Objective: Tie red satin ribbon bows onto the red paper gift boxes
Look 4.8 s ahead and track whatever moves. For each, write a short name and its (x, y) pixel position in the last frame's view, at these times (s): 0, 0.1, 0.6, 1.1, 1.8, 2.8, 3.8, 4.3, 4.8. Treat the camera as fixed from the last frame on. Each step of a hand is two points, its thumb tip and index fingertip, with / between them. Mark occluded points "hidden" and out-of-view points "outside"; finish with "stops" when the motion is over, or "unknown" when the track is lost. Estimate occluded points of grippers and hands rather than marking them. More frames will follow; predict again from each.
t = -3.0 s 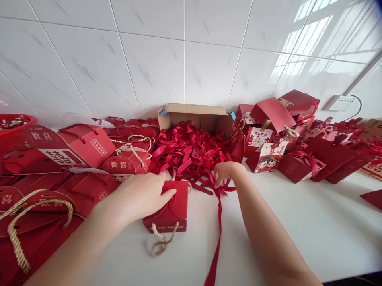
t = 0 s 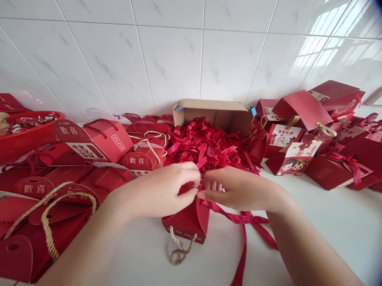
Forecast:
red paper gift box with gold rope handles: (188, 217) (187, 214) (193, 209) (191, 209) (191, 211) (191, 213) (184, 209) stops
red satin ribbon: (239, 217) (239, 214) (240, 186) (223, 200) (216, 210) (208, 205) (190, 185) (186, 188) (177, 195)
right hand: (199, 192)/(210, 196) (194, 184)/(200, 184) unknown

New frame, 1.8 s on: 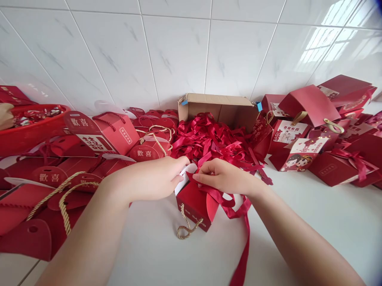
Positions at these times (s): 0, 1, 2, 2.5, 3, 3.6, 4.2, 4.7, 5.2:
red satin ribbon: (224, 200) (216, 195) (197, 177) (196, 178) (194, 180) (186, 185) (183, 180) (190, 184) (200, 186)
left hand: (182, 177)/(177, 181) (181, 159)/(176, 167) unknown
right hand: (194, 177)/(214, 184) (201, 168)/(210, 179) (244, 178)/(257, 185) unknown

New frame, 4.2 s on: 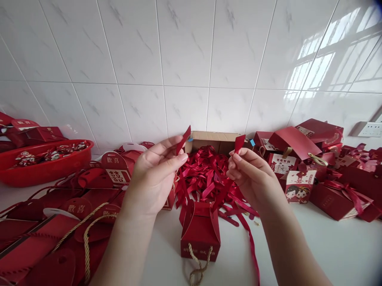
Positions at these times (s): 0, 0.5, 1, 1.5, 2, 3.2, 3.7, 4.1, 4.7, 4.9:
red satin ribbon: (202, 209) (206, 212) (213, 213) (214, 213) (213, 213) (214, 212) (215, 212) (216, 212) (210, 184) (211, 183)
left hand: (183, 157)/(181, 141) (186, 150)/(183, 144) (186, 146)/(185, 144) (185, 148)/(176, 150) (181, 145)/(177, 157) (194, 152)/(191, 148) (197, 153)/(192, 147) (202, 160)/(186, 133) (215, 176)/(197, 139) (215, 176)/(200, 142)
right hand: (236, 157)/(238, 159) (241, 154)/(243, 161) (247, 153)/(251, 161) (248, 153)/(252, 158) (247, 154)/(251, 158) (248, 156)/(248, 153) (250, 154)/(251, 154) (250, 154)/(249, 156) (218, 181)/(216, 189) (220, 174)/(222, 191)

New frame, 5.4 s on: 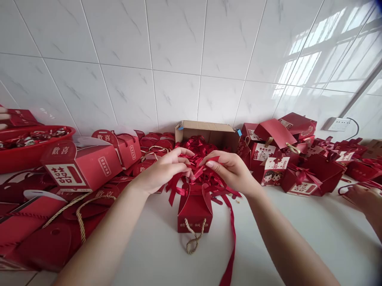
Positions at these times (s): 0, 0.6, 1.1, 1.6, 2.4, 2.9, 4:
red paper gift box with gold rope handles: (195, 211) (195, 211) (195, 211) (195, 211) (195, 210) (195, 209) (203, 225)
red satin ribbon: (196, 173) (195, 176) (198, 190) (197, 196) (197, 192) (199, 192) (212, 203)
left hand: (192, 167)/(196, 158) (182, 169)/(182, 146) (152, 179)/(145, 187) (161, 195)/(163, 197) (193, 197)/(185, 184) (197, 198)/(193, 198) (207, 200)/(205, 192)
right hand: (207, 164)/(199, 170) (215, 167)/(205, 161) (249, 189)/(257, 204) (247, 197)/(244, 191) (200, 202)/(199, 181) (211, 190)/(217, 205) (218, 197)/(214, 199)

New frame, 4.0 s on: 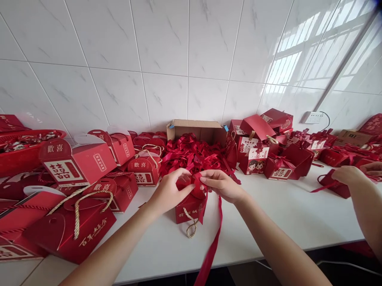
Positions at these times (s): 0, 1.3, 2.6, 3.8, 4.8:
red paper gift box with gold rope handles: (190, 205) (191, 207) (180, 213) stops
red satin ribbon: (197, 186) (183, 186) (185, 187) (184, 185) (192, 195)
left hand: (194, 184)/(192, 179) (180, 181)/(170, 193) (183, 189)/(182, 190) (182, 186)/(181, 182) (184, 191)/(186, 193)
right hand: (201, 179)/(198, 182) (191, 184)/(188, 187) (190, 184)/(188, 180) (186, 187)/(186, 193) (203, 195)/(195, 182)

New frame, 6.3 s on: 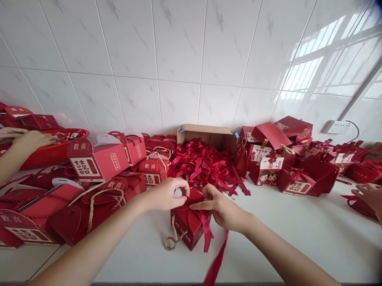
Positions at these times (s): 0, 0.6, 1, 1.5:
left hand: (186, 198)/(188, 200) (194, 196)/(193, 205) (183, 198)/(186, 201) (183, 199)/(186, 198)

